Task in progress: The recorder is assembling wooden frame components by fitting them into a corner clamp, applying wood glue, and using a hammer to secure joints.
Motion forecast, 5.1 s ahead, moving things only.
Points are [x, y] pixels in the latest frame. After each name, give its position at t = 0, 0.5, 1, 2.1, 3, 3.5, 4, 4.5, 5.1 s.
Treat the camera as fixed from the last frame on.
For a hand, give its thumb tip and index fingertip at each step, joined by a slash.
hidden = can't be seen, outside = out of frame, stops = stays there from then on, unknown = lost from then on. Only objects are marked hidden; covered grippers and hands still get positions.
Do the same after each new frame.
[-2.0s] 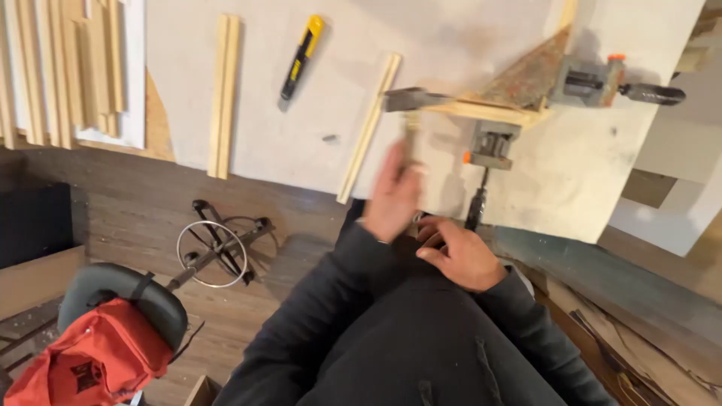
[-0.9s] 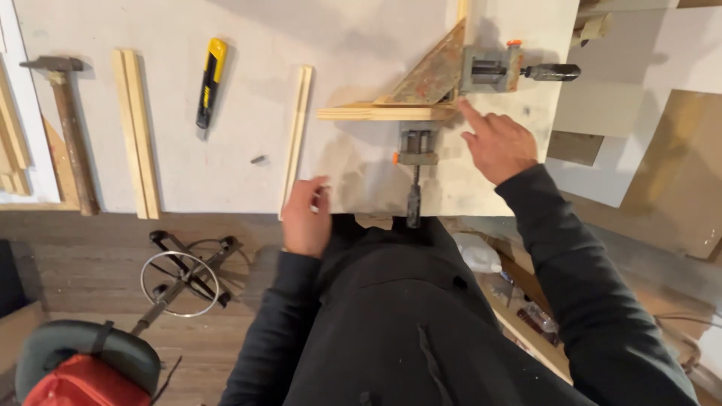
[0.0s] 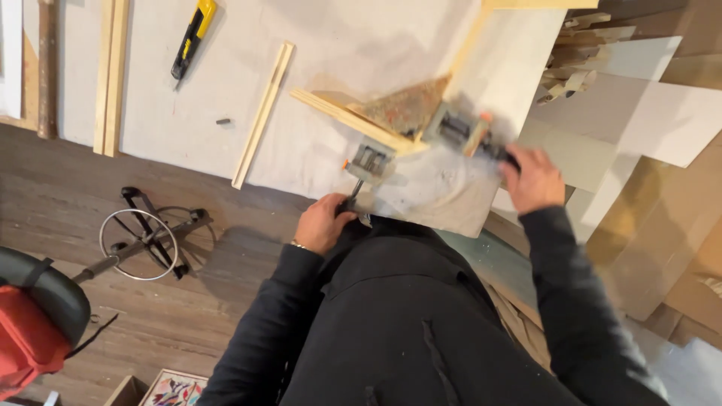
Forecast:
gray metal corner clamp: [408, 133] [407, 190] [395, 194] [393, 173] [393, 167] [390, 171] [386, 169] [388, 171] [390, 165]
paint-speckled trapezoid block: [408, 109] [416, 168] [404, 171] [399, 147] [400, 141] [396, 144] [396, 144] [396, 140] [409, 84]
L-shaped joined wooden frame piece: [415, 142] [406, 195] [393, 199] [392, 182] [391, 175] [387, 179] stops
thick wooden spacer strip: [350, 120] [366, 141] [352, 145] [347, 130] [347, 120] [342, 123] stops
left hand: [351, 212]/[344, 200] [321, 214]/[307, 208] [309, 216]/[301, 214] [287, 199]/[292, 210] [273, 168]/[291, 207] [339, 189]/[313, 153] [359, 181]/[343, 146] [362, 183]/[358, 144] [370, 163]/[369, 118]
right hand: [503, 166]/[509, 148] [444, 253]/[453, 263] [436, 250]/[445, 254] [478, 241]/[463, 245] [467, 242]/[466, 238] [412, 203]/[449, 178] [402, 183]/[434, 161] [393, 168]/[405, 121] [438, 152]/[432, 140]

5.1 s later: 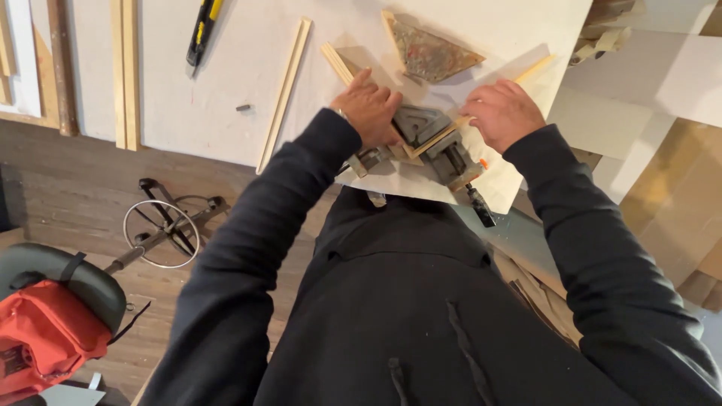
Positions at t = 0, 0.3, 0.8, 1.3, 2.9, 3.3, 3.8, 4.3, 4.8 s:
L-shaped joined wooden frame piece: [414, 153] [428, 153] [454, 122] [451, 137] hidden [190, 251] [134, 230] [59, 100] [63, 50]
left hand: [400, 140]/[396, 93] [395, 141]/[404, 101] [427, 160]/[437, 138] [429, 181]/[433, 159] [105, 258]/[123, 215] [125, 292]/[99, 273] [75, 265]/[44, 227] [25, 186]/[8, 175] [57, 126]/[38, 127]
right hand: [470, 123]/[463, 111] [493, 110]/[486, 102] [465, 153]/[469, 127] [460, 138]/[459, 140] [438, 313]/[406, 301] [222, 248]/[176, 239] [157, 229]/[115, 222] [122, 204]/[104, 182] [152, 202]/[145, 177]

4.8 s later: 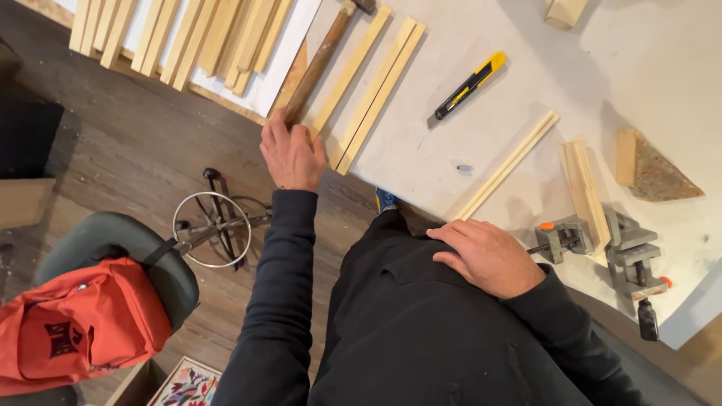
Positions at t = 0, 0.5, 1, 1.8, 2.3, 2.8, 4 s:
gray metal corner clamp: [611, 239] [611, 239] [611, 239] [611, 239] [624, 259] [641, 255] [641, 255]
yellow and black utility knife: [469, 86] [469, 86] [469, 86] [469, 86] [469, 86] [469, 86] [624, 344]
L-shaped joined wooden frame piece: [349, 72] [342, 64] [334, 52] [348, 55] stops
thick wooden spacer strip: [585, 197] [585, 197] [585, 197] [585, 197] [600, 220] [609, 235] [609, 235]
left hand: [317, 139]/[306, 136] [305, 124]/[295, 118] [303, 114]/[295, 110] [546, 202]/[565, 195] [611, 260]/[650, 263] [566, 191]/[574, 170] [624, 323]/[625, 321]
right hand: [437, 262]/[432, 235] [438, 258]/[438, 230] [447, 259]/[448, 242] [578, 305]/[587, 287] [656, 310]/[694, 294] [707, 334]/[702, 337] [622, 335]/[620, 323]

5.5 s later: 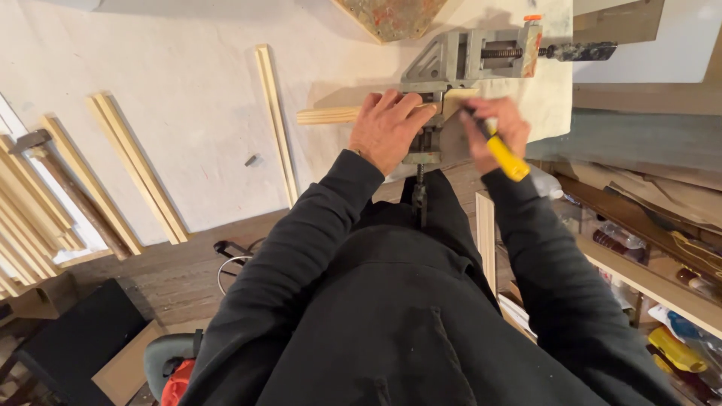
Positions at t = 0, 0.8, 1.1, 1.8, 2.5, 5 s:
yellow and black utility knife: [494, 143] [494, 133] [499, 130] [483, 161] [448, 167] [122, 18]
thick wooden spacer strip: [363, 114] [361, 117] [360, 115] [358, 120] [349, 124] [380, 133]
left hand: [414, 127]/[432, 107] [413, 128]/[427, 114] [416, 130]/[427, 114] [413, 131]/[426, 111] [370, 157]/[368, 159] [403, 142]/[415, 115]
right hand: [460, 117]/[477, 117] [461, 114]/[478, 111] [463, 113]/[482, 110] [452, 138]/[470, 137] [400, 168]/[413, 168] outside

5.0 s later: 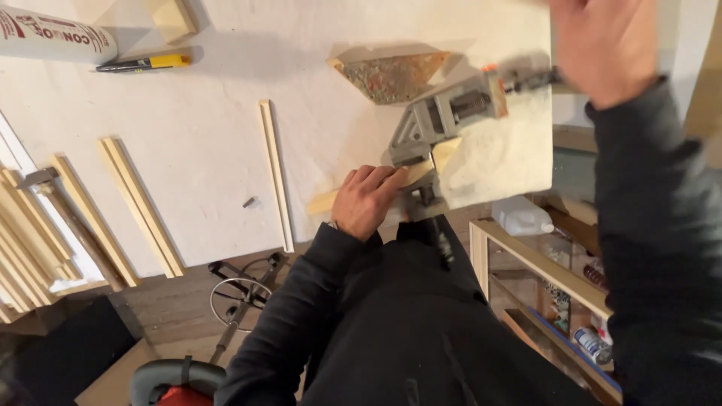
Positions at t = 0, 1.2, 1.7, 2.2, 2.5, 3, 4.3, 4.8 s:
thick wooden spacer strip: [370, 188] [358, 169] [375, 197] stops
short mitered wooden strip: hidden [437, 200] [401, 213] [313, 328] [313, 339] [300, 349] [305, 340] [323, 235]
left hand: [394, 191]/[405, 168] [391, 188]/[395, 164] [405, 206]/[401, 173] [374, 225]/[373, 183] [366, 236]/[366, 210] [367, 246]/[370, 223] [368, 250]/[372, 228] [346, 193]/[350, 174]
right hand: [539, 7]/[550, 21] [456, 188]/[446, 195] [428, 201]/[420, 208] [424, 246]/[417, 229] [433, 262]/[436, 241] [403, 279]/[394, 261] [413, 235]/[415, 203] [441, 234]/[447, 206]

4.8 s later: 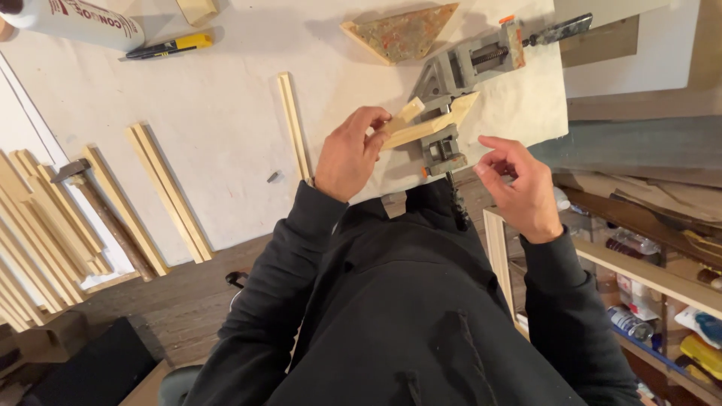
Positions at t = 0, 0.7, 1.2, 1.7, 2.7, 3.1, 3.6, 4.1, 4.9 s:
paint-speckled trapezoid block: [402, 34] [402, 34] [402, 34] [402, 34] [402, 34] [402, 34] [402, 34] [427, 31] [461, 67]
long grooved wooden strip: [297, 138] [297, 138] [297, 138] [297, 138] [300, 154] [418, 74] [536, 86] [503, 37] [466, 28]
short mitered wooden strip: [393, 123] [431, 109] [428, 123] [429, 119] [429, 119] [429, 119] [429, 119] [429, 119] hidden
left hand: [385, 135]/[387, 115] [424, 124]/[419, 114] [418, 151]/[422, 119] [403, 81]/[400, 30] [300, 137]/[286, 130] [421, 78]/[402, 66] [516, 83]/[512, 75] [418, 73]/[413, 20] [468, 102]/[437, 57]
right hand: [481, 167]/[485, 138] [488, 175]/[485, 156] [507, 157]/[501, 140] [446, 78]/[448, 38] [504, 158]/[509, 168] [452, 161]/[456, 138] [514, 126]/[520, 104] [511, 35]/[517, 0] [475, 33]/[474, 4]

